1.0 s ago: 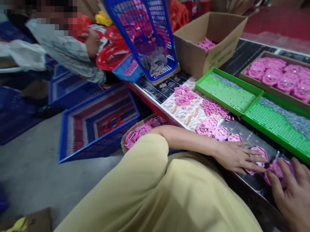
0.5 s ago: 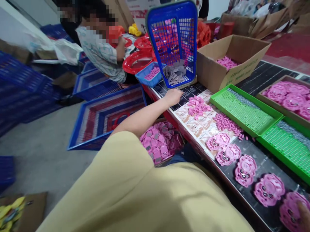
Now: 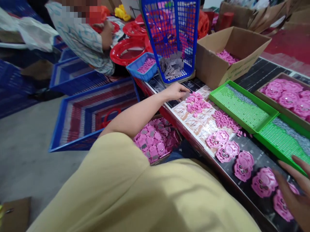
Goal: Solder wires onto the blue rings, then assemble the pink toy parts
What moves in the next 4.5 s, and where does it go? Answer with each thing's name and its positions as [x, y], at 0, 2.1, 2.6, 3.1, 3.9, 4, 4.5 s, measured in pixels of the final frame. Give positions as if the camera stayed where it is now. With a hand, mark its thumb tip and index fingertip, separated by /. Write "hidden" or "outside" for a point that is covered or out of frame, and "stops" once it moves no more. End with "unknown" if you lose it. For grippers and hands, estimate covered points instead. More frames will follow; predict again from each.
stack of small gray plates: hidden [170, 53] [219, 103] [249, 150] [272, 170] [264, 184] [271, 225]
small gray plate: [187, 93] [215, 139] stops
left hand: [184, 95]/[189, 94] [173, 50]/[173, 49] [218, 100]/[216, 98] [253, 153]/[250, 145] [275, 179]/[268, 170] [273, 193]/[266, 180] outside/[274, 225]

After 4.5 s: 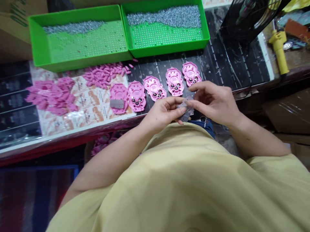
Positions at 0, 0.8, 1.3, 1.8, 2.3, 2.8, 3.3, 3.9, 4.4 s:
stack of small gray plates: [186, 110] [131, 122] [133, 123] [126, 119] [140, 119] [142, 112] [156, 108] [163, 105] [176, 104]
small gray plate: hidden hidden hidden hidden [152, 112] [156, 96] [178, 84] [174, 86] [174, 86]
left hand: [194, 111]/[191, 105] [131, 124]/[136, 117] [129, 132]/[140, 123] [124, 121]/[131, 113] [141, 117]/[147, 110] [144, 115]/[146, 96] [159, 109]/[158, 90] [167, 104]/[169, 86] [187, 85]/[185, 102]
right hand: [191, 100]/[190, 94] [194, 110]/[190, 104] [144, 120]/[137, 114] [136, 106]/[136, 101] [151, 107]/[151, 107] [159, 102]/[153, 99] [178, 80]/[177, 78] [167, 113]/[160, 103] [193, 94]/[190, 96]

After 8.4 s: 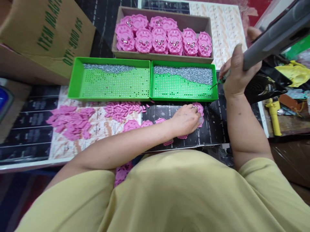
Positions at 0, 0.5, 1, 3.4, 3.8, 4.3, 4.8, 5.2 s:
gray electric screwdriver: [269, 45] hidden hidden [260, 117] [278, 79] [263, 62] [263, 107] [257, 114]
pink toy shell: [199, 113] [199, 120] [200, 120] [201, 114] stops
left hand: [199, 121]/[196, 117] [201, 111]/[202, 110] [202, 119]/[200, 114] [198, 121]/[196, 117] [197, 120]/[195, 118] [196, 120]/[195, 118] [197, 120]/[196, 118] [199, 121]/[197, 117]

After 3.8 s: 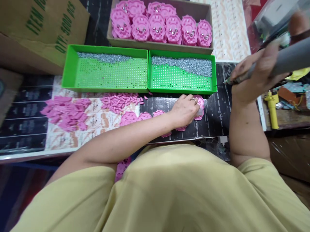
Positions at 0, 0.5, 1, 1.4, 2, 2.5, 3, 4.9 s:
gray electric screwdriver: [279, 63] [263, 48] [262, 93] [256, 100] [281, 56] [268, 50] [267, 86] hidden
left hand: [196, 112]/[194, 111] [195, 113]/[194, 112] [196, 113]/[194, 111] [197, 114]/[195, 110] [199, 113]/[197, 113] [203, 121]/[199, 111] [200, 121]/[201, 110] [199, 125]/[204, 113]
right hand: [272, 45]/[252, 61] [239, 48]/[244, 42] [252, 79]/[267, 47] [226, 96]/[232, 82] [273, 45]/[252, 59] [243, 47]/[242, 47] [264, 65]/[268, 46] unknown

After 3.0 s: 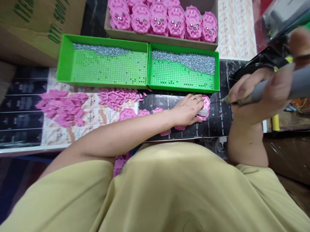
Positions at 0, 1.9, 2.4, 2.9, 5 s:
gray electric screwdriver: [275, 88] hidden [262, 83] [261, 89] hidden
left hand: [201, 120]/[202, 109] [199, 124]/[205, 112] [200, 122]/[205, 113] [202, 120]/[204, 113] [201, 109]/[206, 106]

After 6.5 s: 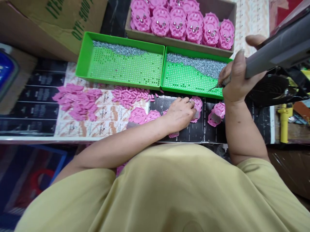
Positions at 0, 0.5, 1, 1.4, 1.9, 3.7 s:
gray electric screwdriver: [267, 57] [263, 98] [261, 100] [259, 100] [270, 49] [272, 55]
right hand: [241, 54]/[238, 39] [243, 90]/[256, 68] [237, 90]/[246, 72] [223, 95]/[228, 86] [246, 43]/[255, 29] [250, 45]/[256, 24]

